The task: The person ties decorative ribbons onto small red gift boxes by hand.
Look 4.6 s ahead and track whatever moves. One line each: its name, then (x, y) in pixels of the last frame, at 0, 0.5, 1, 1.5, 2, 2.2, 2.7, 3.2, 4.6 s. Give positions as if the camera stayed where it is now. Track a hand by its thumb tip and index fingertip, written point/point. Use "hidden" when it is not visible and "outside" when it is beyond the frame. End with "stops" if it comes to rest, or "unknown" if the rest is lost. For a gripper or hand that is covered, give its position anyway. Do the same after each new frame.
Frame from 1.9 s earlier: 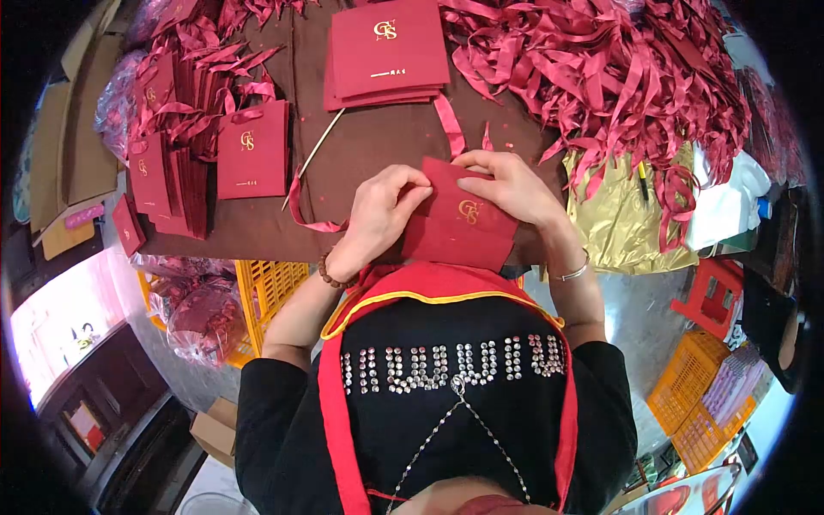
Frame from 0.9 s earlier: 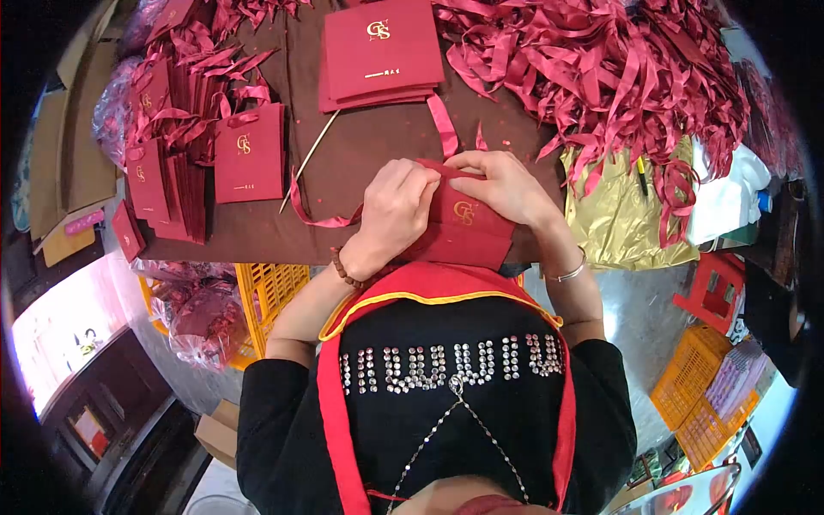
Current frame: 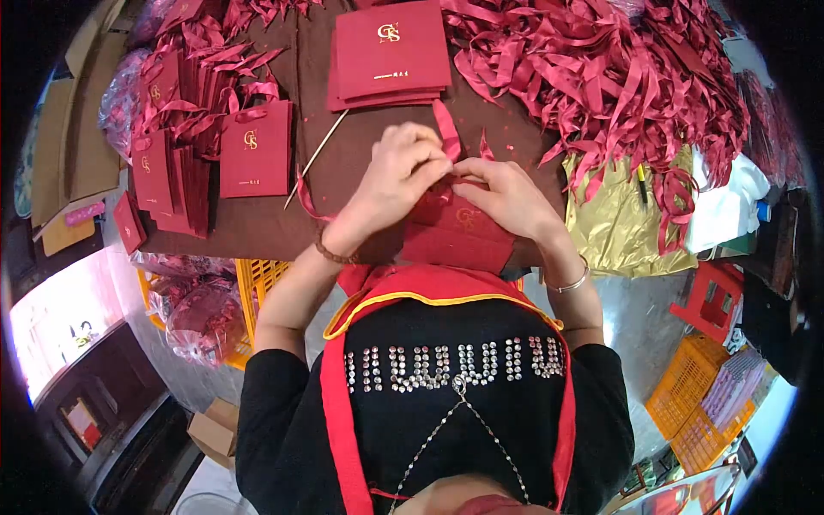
red paper gift bag with gold logo: (460, 225) (449, 228) (437, 232) (437, 229) (442, 229) (444, 227) (447, 223) (454, 218) (470, 222)
red satin ribbon: (313, 212) (374, 205) (372, 208) (372, 209) (380, 208) (406, 210) (409, 196) (396, 199) (445, 181)
left hand: (444, 167)/(438, 166) (447, 170)/(444, 177) (435, 200)/(427, 202) (440, 201)/(432, 207) (456, 166)/(452, 176) (446, 112)/(447, 125) (422, 105)/(427, 107) (342, 233)/(356, 200) (476, 212)/(479, 201)
right hand: (461, 189)/(456, 171) (456, 201)/(458, 188) (433, 239)/(451, 206) (434, 220)/(452, 200) (449, 214)/(445, 194) (451, 208)/(446, 190) (456, 191)/(450, 173) (464, 180)/(461, 165) (511, 203)/(507, 199)

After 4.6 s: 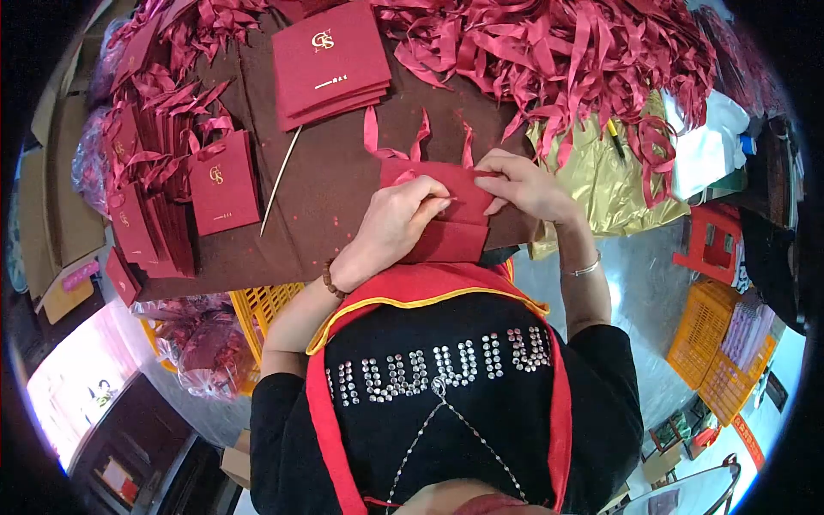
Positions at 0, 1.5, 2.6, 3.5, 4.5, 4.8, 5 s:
red paper gift bag with gold logo: (440, 212) (433, 214) (407, 229) (398, 230) (395, 228) (396, 223) (397, 219)
red satin ribbon: (404, 176) (372, 196) (396, 235) (393, 214) (393, 209) (392, 196) (395, 190)
left hand: (441, 202)/(443, 190) (441, 190)/(449, 182) (432, 173)/(421, 181) (411, 157)/(400, 156) (381, 176)/(358, 172) (379, 125)/(378, 137) (352, 130)/(354, 117)
right hand: (477, 185)/(473, 182) (463, 186)/(456, 179) (449, 197)/(446, 183) (440, 208)/(439, 194) (435, 214)/(431, 191) stops

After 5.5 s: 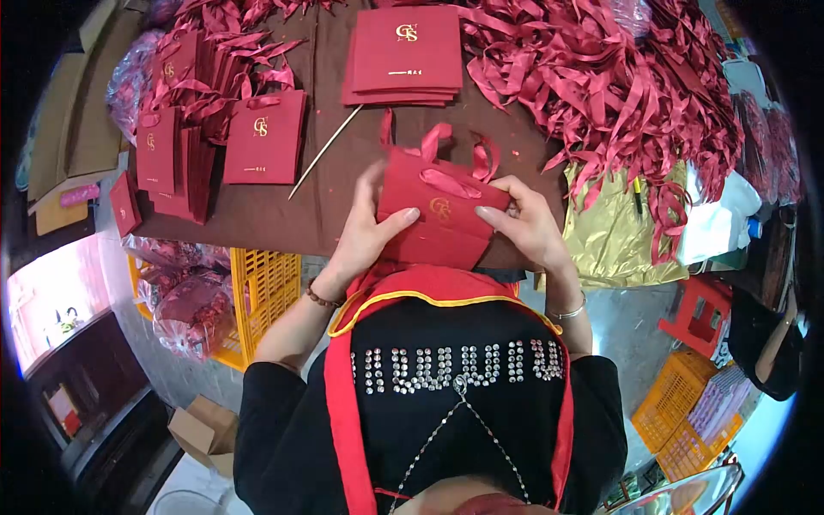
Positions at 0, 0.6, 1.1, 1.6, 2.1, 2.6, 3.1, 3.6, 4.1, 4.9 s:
red paper gift bag with gold logo: (439, 214) (449, 216) (448, 216) (453, 211) (433, 173) (132, 127) (151, 148) (180, 117) (260, 140) (260, 140)
red satin ribbon: (449, 183) (464, 190) (462, 188) (467, 177) (467, 134) (141, 76) (145, 113) (179, 80) (254, 103) (254, 103)
left hand: (414, 208)/(388, 162) (426, 211)/(431, 183) (424, 211)/(431, 182) (426, 207)/(430, 172) (399, 205)/(408, 181) (110, 199)/(111, 157) (152, 196)/(151, 159) (184, 173)/(185, 140) (305, 168)/(315, 144) (369, 70)/(352, 44)
right hand: (481, 214)/(481, 192) (496, 176)/(497, 159) (497, 168)/(494, 156) (516, 160)/(522, 149) (490, 132)/(498, 114) (492, 153)/(487, 139) (481, 157)/(477, 147) (478, 160)/(474, 150) (470, 164)/(465, 152) (457, 121)/(478, 84)

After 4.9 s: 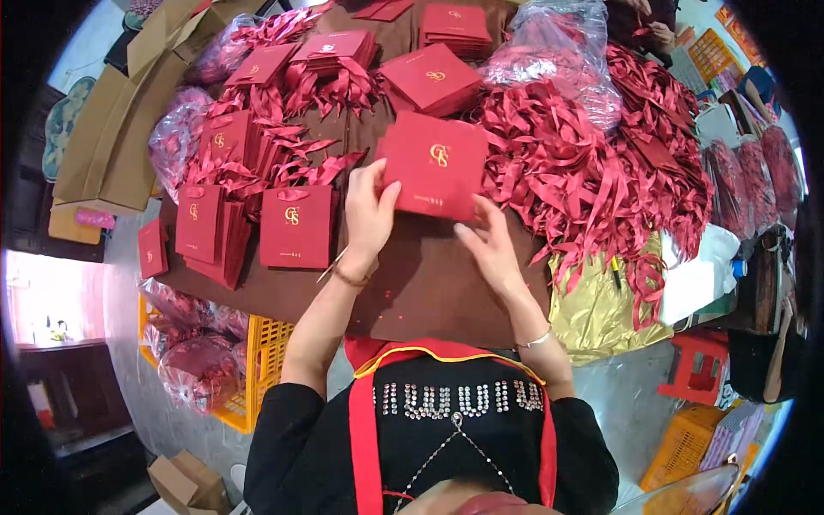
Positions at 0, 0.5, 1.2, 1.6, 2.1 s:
red paper gift bag with gold logo: (435, 166) (479, 283) (464, 303) stops
red satin ribbon: hidden hidden (493, 191) (499, 184) (432, 238)
left hand: (396, 183)/(384, 160) (441, 295)/(441, 283) (484, 214)/(498, 206) (479, 184)/(484, 187) (426, 253)/(429, 254)
right hand: (461, 228)/(477, 196) (502, 264)/(507, 245) (483, 280)/(490, 270) (489, 281)/(497, 272) (479, 274)/(484, 263)

